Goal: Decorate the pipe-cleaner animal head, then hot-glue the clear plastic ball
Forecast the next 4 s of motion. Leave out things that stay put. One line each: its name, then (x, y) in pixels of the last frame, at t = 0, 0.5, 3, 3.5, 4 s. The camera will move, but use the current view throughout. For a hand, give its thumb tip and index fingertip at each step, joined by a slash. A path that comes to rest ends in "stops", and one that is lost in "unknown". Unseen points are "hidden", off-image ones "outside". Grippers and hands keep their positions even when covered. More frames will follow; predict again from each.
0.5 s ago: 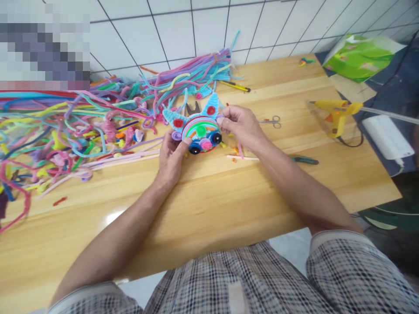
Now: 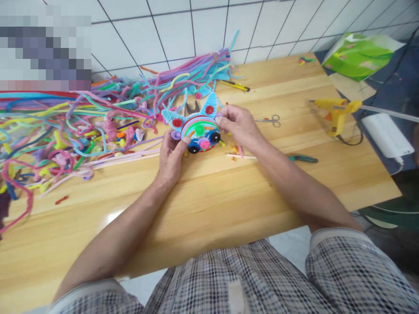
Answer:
short pink pipe cleaner: (240, 150) (240, 150) (240, 150) (240, 150) (239, 136)
cream pipe cleaner: (244, 157) (244, 157) (244, 157) (247, 164) (257, 161)
left hand: (189, 138)/(184, 133) (187, 135)/(183, 129) (254, 263)/(250, 232) (230, 185)/(229, 185) (230, 185)/(229, 191)
right hand: (212, 119)/(218, 122) (241, 98)/(243, 106) (198, 254)/(190, 258) (256, 156)/(252, 154) (246, 119)/(245, 123)

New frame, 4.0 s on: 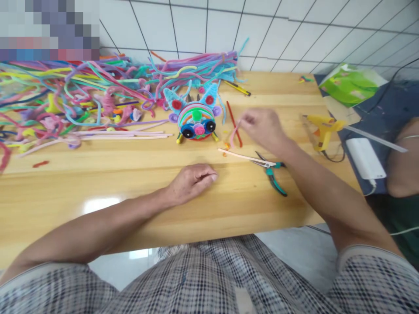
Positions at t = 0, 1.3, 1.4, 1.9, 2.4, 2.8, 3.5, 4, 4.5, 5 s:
short pink pipe cleaner: (234, 133) (294, 122) (298, 121) stops
short red pipe cleaner: (234, 122) (234, 122) (234, 122) (234, 122) (238, 117) (241, 113) stops
left hand: (216, 176)/(214, 183) (219, 182)/(219, 186) (219, 182)/(218, 186) (219, 182)/(218, 186) (218, 182)/(217, 187) (218, 182)/(218, 187) (236, 162)/(244, 146) unknown
right hand: (242, 119)/(241, 123) (247, 114)/(248, 106) (242, 122)/(243, 114) (273, 116)/(271, 113) unknown

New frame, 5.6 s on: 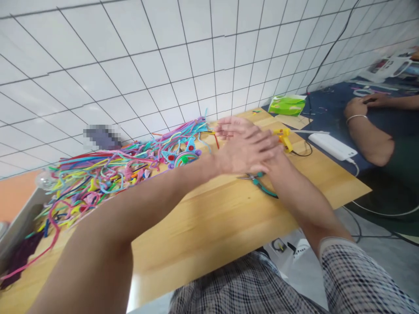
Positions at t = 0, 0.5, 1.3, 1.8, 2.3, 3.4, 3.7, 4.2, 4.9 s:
cream pipe cleaner: (233, 161) (233, 161) (233, 161) (233, 161) (233, 161) (213, 140) (211, 142) (206, 145) (206, 145)
green-handled pliers: (259, 182) (259, 182) (259, 182) (259, 182) (253, 177) (222, 162) stops
left hand: (269, 165)/(268, 143) (273, 171)/(260, 147) (190, 213)/(198, 199) (246, 264)/(249, 229) (193, 216)/(197, 218) (191, 210)/(194, 212) stops
right hand: (226, 119)/(223, 126) (234, 133)/(232, 155) (206, 212)/(209, 219) (213, 225)/(208, 221) (258, 180)/(256, 169) (225, 148)/(222, 147) (225, 138)/(223, 140) (236, 149)/(236, 150) (233, 140)/(233, 142)

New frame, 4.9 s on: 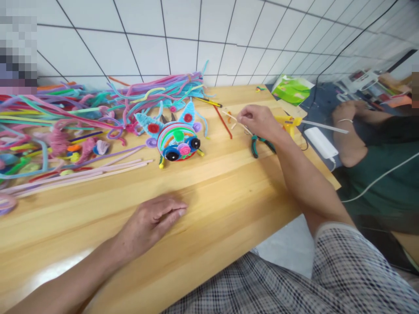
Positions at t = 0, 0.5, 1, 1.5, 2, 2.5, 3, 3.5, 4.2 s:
left hand: (181, 211)/(188, 212) (182, 210)/(188, 212) (182, 210)/(188, 211) (183, 209)/(188, 211) (183, 210)/(188, 212) (182, 211)/(188, 213) (192, 212)/(192, 212) (179, 209)/(183, 216) (179, 205)/(183, 208)
right hand: (239, 119)/(238, 121) (236, 92)/(238, 102) (243, 86)/(249, 97) (250, 95)/(258, 111) (250, 134)/(255, 132) (234, 140)/(239, 140) (186, 211)/(191, 209) (186, 208)/(190, 207) (187, 206)/(191, 205)

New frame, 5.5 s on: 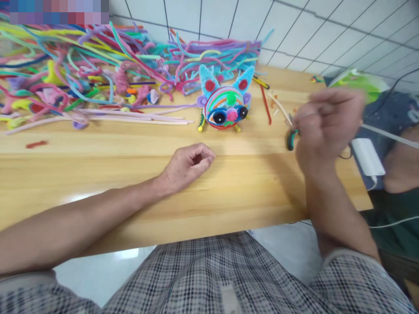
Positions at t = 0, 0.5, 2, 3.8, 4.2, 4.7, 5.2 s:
left hand: (212, 159)/(210, 163) (210, 158)/(210, 162) outside outside outside outside outside

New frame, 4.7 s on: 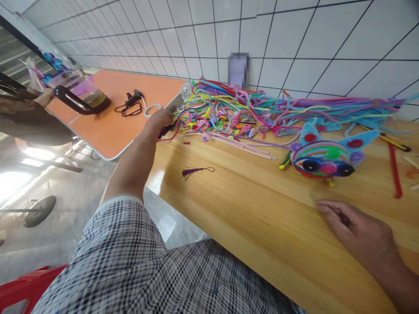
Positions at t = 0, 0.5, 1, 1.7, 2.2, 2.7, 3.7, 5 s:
dark purple tassel: (194, 171) (194, 171) (194, 171) (194, 171) hidden hidden (275, 212) hidden
dark purple tassel: hidden hidden (158, 118) (316, 214) (346, 222) (337, 214) hidden hidden
left hand: (175, 122)/(172, 119) (170, 124)/(172, 123) (162, 110)/(161, 111) (345, 220)/(319, 204) (238, 176)/(236, 167) unknown
right hand: (326, 206)/(318, 205) (325, 206)/(317, 205) (323, 207)/(316, 205) (324, 211)/(314, 200) (357, 219)/(357, 221) (337, 202)/(335, 201) (338, 222)/(328, 209) (320, 211)/(322, 214)

